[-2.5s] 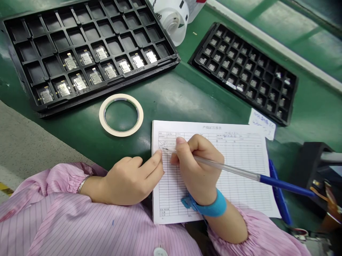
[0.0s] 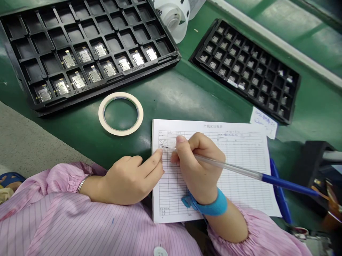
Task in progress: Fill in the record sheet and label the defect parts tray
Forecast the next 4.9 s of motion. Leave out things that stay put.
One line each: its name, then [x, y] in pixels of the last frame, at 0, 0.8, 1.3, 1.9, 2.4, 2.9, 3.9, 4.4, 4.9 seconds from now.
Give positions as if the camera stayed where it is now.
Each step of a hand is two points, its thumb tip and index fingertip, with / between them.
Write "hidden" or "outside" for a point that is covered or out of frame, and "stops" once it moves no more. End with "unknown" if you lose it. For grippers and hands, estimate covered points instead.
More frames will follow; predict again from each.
clear ballpoint pen with blue end: [240, 170] [244, 170] [244, 171] [245, 171] [246, 171] [256, 168] [293, 207] outside outside
white printed record sheet: [213, 171] [213, 171] [213, 171] [213, 171] [213, 171] [213, 171] [220, 194] [232, 200] [253, 220]
small blue pen cap: hidden hidden hidden hidden hidden hidden hidden [147, 175] [140, 187]
left hand: [154, 169]/[159, 161] [154, 169]/[159, 160] [153, 169]/[158, 162] [152, 169]/[158, 162] [153, 168]/[158, 162] [154, 169]/[158, 162] [161, 185]/[159, 166] [159, 175]/[160, 164] [150, 176]/[156, 162]
right hand: [179, 137]/[189, 159] [181, 137]/[191, 160] [181, 137]/[191, 160] [181, 137]/[191, 160] [181, 138]/[191, 161] [188, 137]/[196, 162] [319, 193]/[281, 199] [256, 254]/outside outside/[301, 250]

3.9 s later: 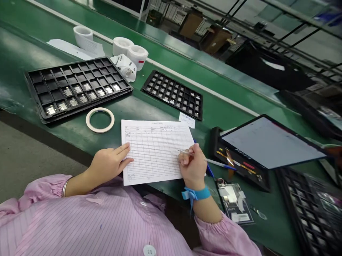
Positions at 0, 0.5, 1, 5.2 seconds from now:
clear ballpoint pen with blue end: [192, 154] [197, 197] [203, 197] [202, 200]
white printed record sheet: [158, 151] [162, 153] [168, 156] [157, 157]
left hand: [130, 159]/[129, 149] [128, 151]/[129, 146] [122, 151]/[123, 139] unknown
right hand: [195, 143]/[190, 153] [182, 184]/[194, 172] [200, 190]/[199, 175] [193, 183]/[190, 173]

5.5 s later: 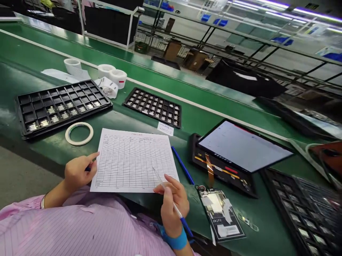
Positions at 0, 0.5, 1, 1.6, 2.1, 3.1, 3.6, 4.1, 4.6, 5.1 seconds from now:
clear ballpoint pen with blue end: [173, 203] [173, 204] [173, 204] [172, 204] [172, 204] [169, 117] [149, 121] [141, 114] [151, 120] [150, 120]
right hand: [166, 187]/[165, 177] [167, 189]/[165, 177] [166, 189]/[165, 178] [166, 189]/[165, 177] [166, 189]/[165, 177] [167, 123]/[165, 115] [148, 127]/[147, 121] [146, 125]/[140, 119] [150, 125]/[149, 119] [151, 125]/[148, 119]

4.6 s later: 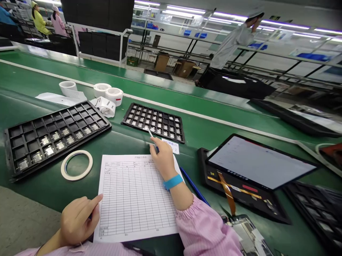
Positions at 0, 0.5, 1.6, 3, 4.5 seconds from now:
clear ballpoint pen with blue end: [153, 140] [152, 140] [141, 134] [160, 141] [160, 143]
right hand: [153, 146]/[150, 138] [154, 146]/[149, 139] [145, 144]/[141, 137] [160, 151]/[158, 143] [160, 153]/[158, 144]

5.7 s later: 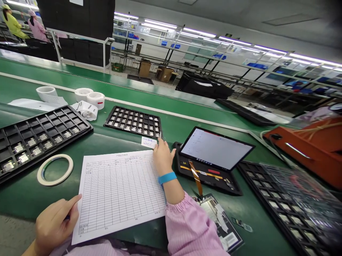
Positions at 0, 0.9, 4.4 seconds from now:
clear ballpoint pen with blue end: [160, 137] [153, 127] [164, 228]
right hand: [158, 146]/[156, 140] [152, 136]/[150, 130] [159, 217]/[157, 216]

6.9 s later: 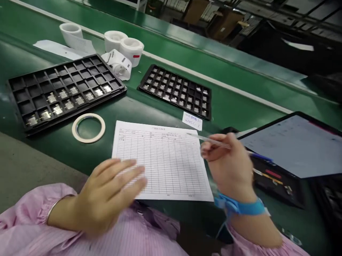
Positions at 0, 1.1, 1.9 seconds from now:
clear ballpoint pen with blue end: [227, 146] [211, 156] [220, 158]
left hand: [122, 187]/[140, 179] [123, 160]/[129, 150] [154, 169]/[162, 153]
right hand: [226, 133]/[210, 140] [217, 142]/[197, 150] [234, 148]/[207, 152]

